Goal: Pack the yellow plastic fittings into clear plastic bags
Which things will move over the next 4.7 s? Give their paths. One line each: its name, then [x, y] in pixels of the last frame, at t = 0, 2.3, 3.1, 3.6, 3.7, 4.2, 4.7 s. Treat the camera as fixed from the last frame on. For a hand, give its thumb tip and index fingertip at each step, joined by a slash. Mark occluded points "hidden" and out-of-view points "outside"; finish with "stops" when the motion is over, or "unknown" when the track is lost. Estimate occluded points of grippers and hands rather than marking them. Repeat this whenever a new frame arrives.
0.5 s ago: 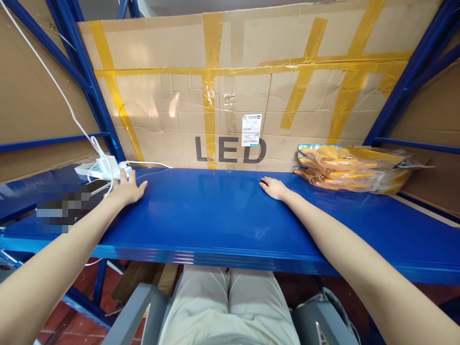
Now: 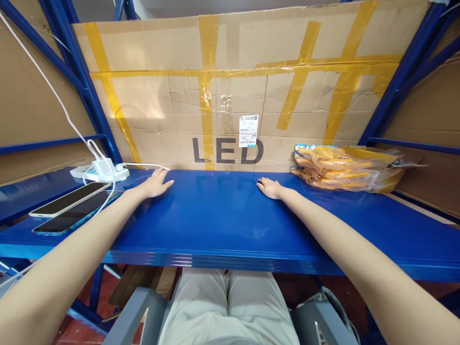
clear plastic bag with colorful header: [341, 157] hidden [242, 180] [239, 178] [239, 178] [237, 178] [239, 171]
bunch of yellow plastic fittings: [336, 157] hidden [239, 179] [239, 178] [239, 177] [236, 179] [239, 174]
left hand: [173, 180]/[168, 170] [209, 184]/[207, 180] [218, 186]/[221, 176] [225, 184]/[224, 189] [226, 183]/[226, 187] [226, 189]/[228, 177] [220, 168]/[224, 167]

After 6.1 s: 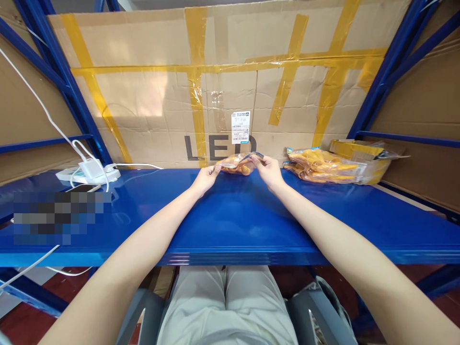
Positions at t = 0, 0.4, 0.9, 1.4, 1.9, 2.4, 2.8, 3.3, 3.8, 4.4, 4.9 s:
clear plastic bag with colorful header: [237, 164] [236, 166] [240, 160] [244, 145] [230, 161] [232, 175] [230, 176] [234, 177] [236, 183] [236, 186] [232, 176]
left hand: [224, 163]/[225, 170] [226, 168]/[225, 168] [225, 164]/[230, 159] [220, 160]/[221, 136] [199, 149]/[212, 156] [215, 160]/[215, 166] [218, 160]/[209, 169] [224, 163]/[213, 172] [225, 165]/[218, 176] [219, 161]/[214, 168] [209, 156]/[207, 162]
right hand: [249, 155]/[246, 158] [249, 154]/[245, 157] [255, 148]/[249, 151] [290, 133]/[261, 129] [252, 159]/[251, 146] [251, 160]/[251, 160] [252, 153]/[252, 161] [254, 157]/[255, 161] [264, 159]/[265, 160] [258, 156]/[258, 163] [247, 161]/[251, 168]

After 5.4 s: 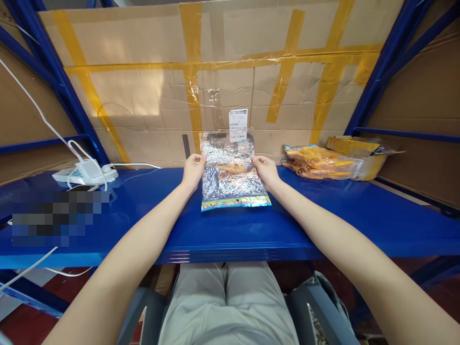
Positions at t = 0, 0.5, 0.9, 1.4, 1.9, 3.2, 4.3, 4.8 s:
clear plastic bag with colorful header: [230, 173] [227, 179] [224, 168] [237, 150] [213, 135] hidden [135, 157] hidden
left hand: [206, 155]/[203, 160] [195, 152]/[195, 157] [191, 151]/[189, 152] [237, 183]/[249, 167] [207, 168]/[224, 151] unknown
right hand: [249, 155]/[251, 162] [243, 156]/[244, 165] [244, 158]/[247, 165] [256, 149]/[252, 152] [246, 159]/[246, 153] [235, 187]/[228, 188] stops

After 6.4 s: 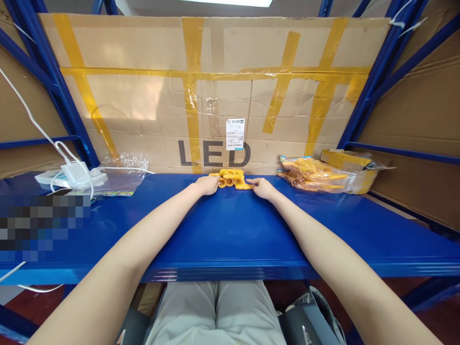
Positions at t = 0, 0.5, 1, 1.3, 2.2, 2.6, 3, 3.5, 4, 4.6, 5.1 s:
clear plastic bag with colorful header: [316, 172] [316, 172] [316, 172] [315, 171] [233, 169] [235, 166] [228, 170] [227, 167] [228, 168] [232, 166] [231, 162]
bunch of yellow plastic fittings: [312, 172] [312, 172] [312, 172] [315, 171] [228, 171] [233, 166] [227, 170] stops
left hand: [220, 183]/[221, 180] [219, 182]/[221, 178] [233, 186]/[240, 172] [232, 184]/[237, 174] unknown
right hand: [252, 187]/[245, 182] [307, 171]/[294, 166] [314, 173]/[296, 168] [308, 161]/[291, 167] [264, 149]/[251, 165] [264, 155]/[252, 164] [235, 187]/[236, 165] [241, 168]/[245, 178] [248, 159]/[249, 169] [255, 154]/[253, 160] [255, 154]/[249, 160]

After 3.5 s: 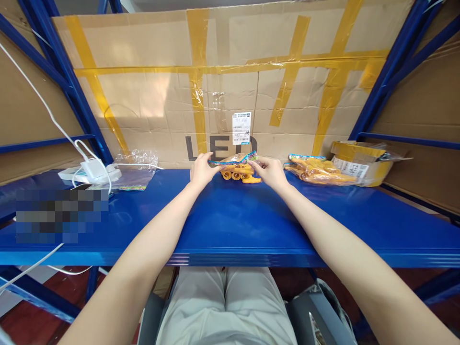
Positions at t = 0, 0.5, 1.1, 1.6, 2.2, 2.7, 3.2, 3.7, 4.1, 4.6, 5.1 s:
clear plastic bag with colorful header: [234, 160] [236, 160] [240, 158] [239, 155] [235, 145] [226, 121] [227, 156] [232, 163] [233, 165] [230, 172] [228, 178]
bunch of yellow plastic fittings: [234, 166] [234, 166] [236, 165] [235, 165] [227, 168] [222, 173] stops
left hand: [224, 166]/[215, 155] [223, 159]/[226, 157] [224, 159]/[219, 153] [224, 155]/[227, 152] [218, 136]/[222, 141] [207, 108]/[212, 107] [202, 146]/[211, 148] [217, 165]/[207, 149] [218, 168]/[220, 157] [216, 159]/[214, 162] [213, 157]/[213, 165]
right hand: [248, 161]/[252, 171] [255, 152]/[256, 162] [262, 146]/[259, 153] [262, 147]/[256, 153] [253, 135]/[257, 150] [247, 110]/[244, 117] [245, 164]/[238, 165] [252, 150]/[249, 160] [250, 161]/[254, 161] [248, 162]/[253, 163] [247, 160]/[248, 161]

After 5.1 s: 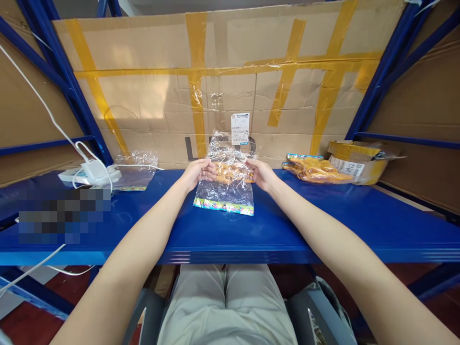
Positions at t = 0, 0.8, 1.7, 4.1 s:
clear plastic bag with colorful header: [227, 177] [220, 183] [239, 146] [224, 153]
left hand: [212, 157]/[213, 166] [204, 155]/[200, 162] [220, 163]/[222, 172] [213, 164]/[225, 154]
right hand: [246, 160]/[247, 161] [240, 161]/[240, 166] [267, 155]/[264, 153] [278, 147]/[276, 153]

